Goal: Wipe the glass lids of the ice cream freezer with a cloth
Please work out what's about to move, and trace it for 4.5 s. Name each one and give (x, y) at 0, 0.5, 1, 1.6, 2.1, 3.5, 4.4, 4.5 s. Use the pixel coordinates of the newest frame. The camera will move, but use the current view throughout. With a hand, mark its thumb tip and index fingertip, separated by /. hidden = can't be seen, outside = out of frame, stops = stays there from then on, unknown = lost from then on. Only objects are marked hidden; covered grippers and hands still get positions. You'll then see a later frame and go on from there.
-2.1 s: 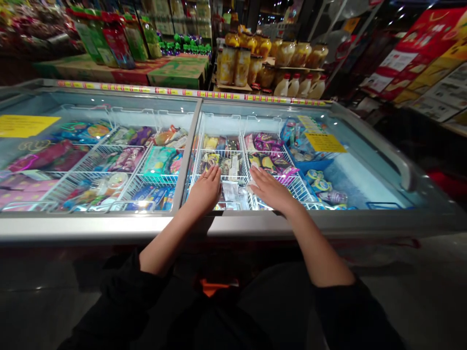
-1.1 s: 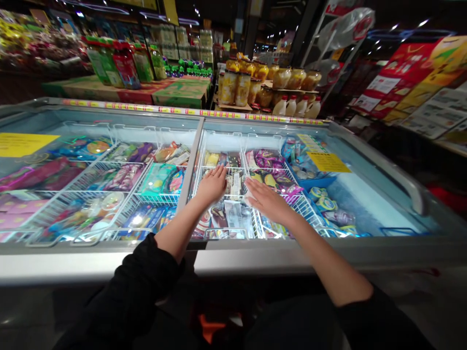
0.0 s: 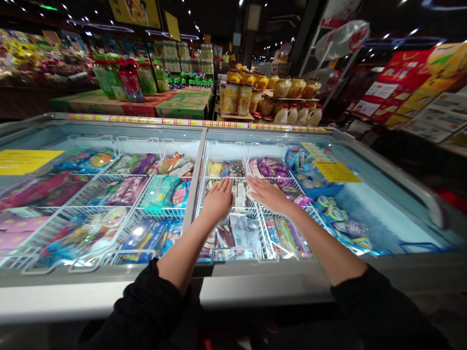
small whitish cloth: (255, 185) (248, 176) (242, 173) (244, 170) (243, 167) (247, 166) (252, 155) (245, 156)
left hand: (231, 194)/(232, 181) (231, 194)/(231, 182) (231, 194)/(231, 182) (231, 194)/(232, 182) (231, 193)/(231, 181) (231, 178)/(229, 168) stops
right hand: (249, 191)/(245, 178) (243, 182)/(240, 171) (238, 179)/(235, 169) (238, 174)/(237, 164) (239, 167)/(238, 159) (242, 171)/(239, 162) (245, 155)/(246, 149) (240, 156)/(240, 150)

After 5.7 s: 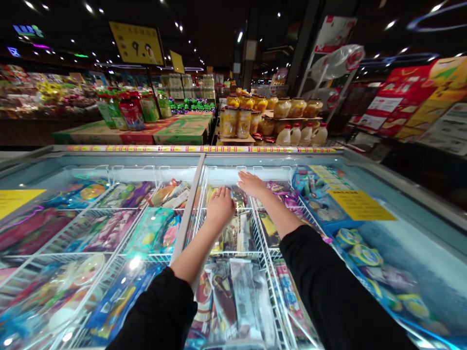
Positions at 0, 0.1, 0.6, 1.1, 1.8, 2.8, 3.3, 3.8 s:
small whitish cloth: (244, 179) (245, 184) (241, 176) (245, 170) (238, 168) (243, 164) (251, 165) (243, 166)
right hand: (239, 182)/(238, 174) (240, 186)/(237, 178) (235, 179)/(234, 171) (238, 172)/(239, 166) (233, 171)/(232, 165) (238, 163)/(240, 159) (244, 167)/(244, 162) (240, 168)/(238, 163)

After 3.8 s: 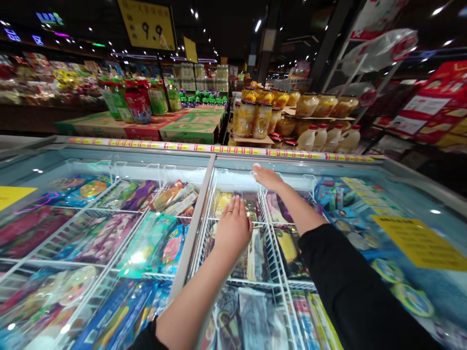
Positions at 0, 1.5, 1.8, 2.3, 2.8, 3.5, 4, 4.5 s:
small whitish cloth: (259, 172) (274, 172) (263, 168) (272, 171) (279, 174) (272, 183) (270, 191) (280, 205)
left hand: (247, 219)/(242, 201) (259, 195)/(255, 183) (259, 196)/(255, 183) (259, 196)/(256, 184) (259, 195)/(255, 183) (255, 192)/(255, 187) (251, 238)/(249, 218) (248, 246)/(249, 225)
right hand: (255, 174)/(253, 167) (267, 175)/(264, 167) (259, 168)/(259, 162) (267, 173)/(266, 166) (273, 177)/(272, 169) (266, 187)/(263, 177) (262, 193)/(260, 182) (273, 209)/(270, 195)

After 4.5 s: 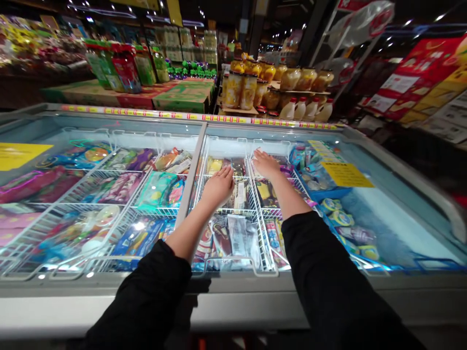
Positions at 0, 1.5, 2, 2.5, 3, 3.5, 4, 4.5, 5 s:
small whitish cloth: (258, 158) (244, 221) (246, 219) (261, 213) (280, 232) (290, 282) (278, 284) stops
left hand: (232, 180)/(234, 170) (231, 180)/(234, 169) (229, 195)/(230, 180) (227, 249)/(232, 226) (228, 251)/(231, 229) (231, 252)/(232, 230) (235, 264)/(239, 245) (256, 285)/(260, 264) (257, 291)/(261, 266)
right hand: (252, 160)/(252, 152) (241, 233)/(232, 210) (242, 232)/(234, 209) (254, 227)/(248, 204) (277, 244)/(264, 221) (283, 294)/(269, 267) (277, 298)/(264, 272) (284, 295)/(273, 272) (288, 299)/(271, 271)

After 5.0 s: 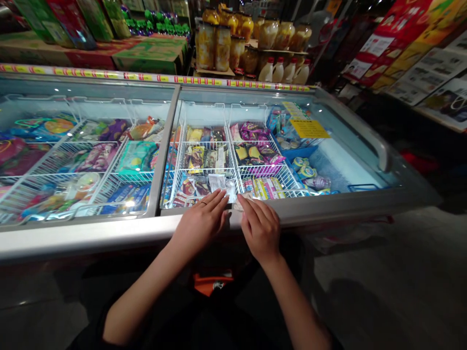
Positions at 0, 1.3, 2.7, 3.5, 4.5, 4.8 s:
small whitish cloth: (242, 206) (244, 189) (246, 171) (239, 175) (233, 163) (233, 172)
left hand: (226, 212)/(230, 198) (230, 198)/(235, 177) (227, 190)/(229, 170) (236, 188)/(229, 165) (241, 171)/(241, 154) (240, 180)/(241, 161)
right hand: (249, 214)/(237, 197) (250, 202)/(235, 188) (243, 175)/(231, 163) (241, 162)/(229, 150) (251, 153)/(242, 142) (250, 154)/(242, 143)

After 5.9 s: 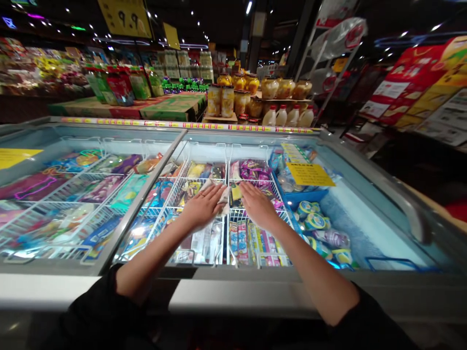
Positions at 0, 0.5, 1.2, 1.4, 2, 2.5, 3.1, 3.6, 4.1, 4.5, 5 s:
small whitish cloth: (216, 195) (217, 189) (223, 195) (205, 180) (208, 179) (220, 188) (221, 185) (220, 173) (214, 167) (222, 181) (220, 168)
left hand: (223, 203)/(225, 187) (221, 193)/(224, 178) (229, 202)/(232, 186) (216, 181)/(215, 169) (216, 182)/(216, 170) (226, 194)/(229, 179) (227, 192)/(230, 177) (230, 179)/(228, 167) (219, 169)/(219, 158) (226, 189)/(231, 173) (226, 174)/(227, 160)
right hand: (243, 198)/(238, 185) (242, 198)/(235, 185) (243, 198)/(236, 185) (242, 197)/(237, 184) (242, 197)/(237, 184) (240, 197)/(235, 183) (242, 189)/(238, 177) (242, 185)/(236, 173) (240, 182)/(234, 170) (237, 182)/(232, 169) (236, 183)/(234, 168)

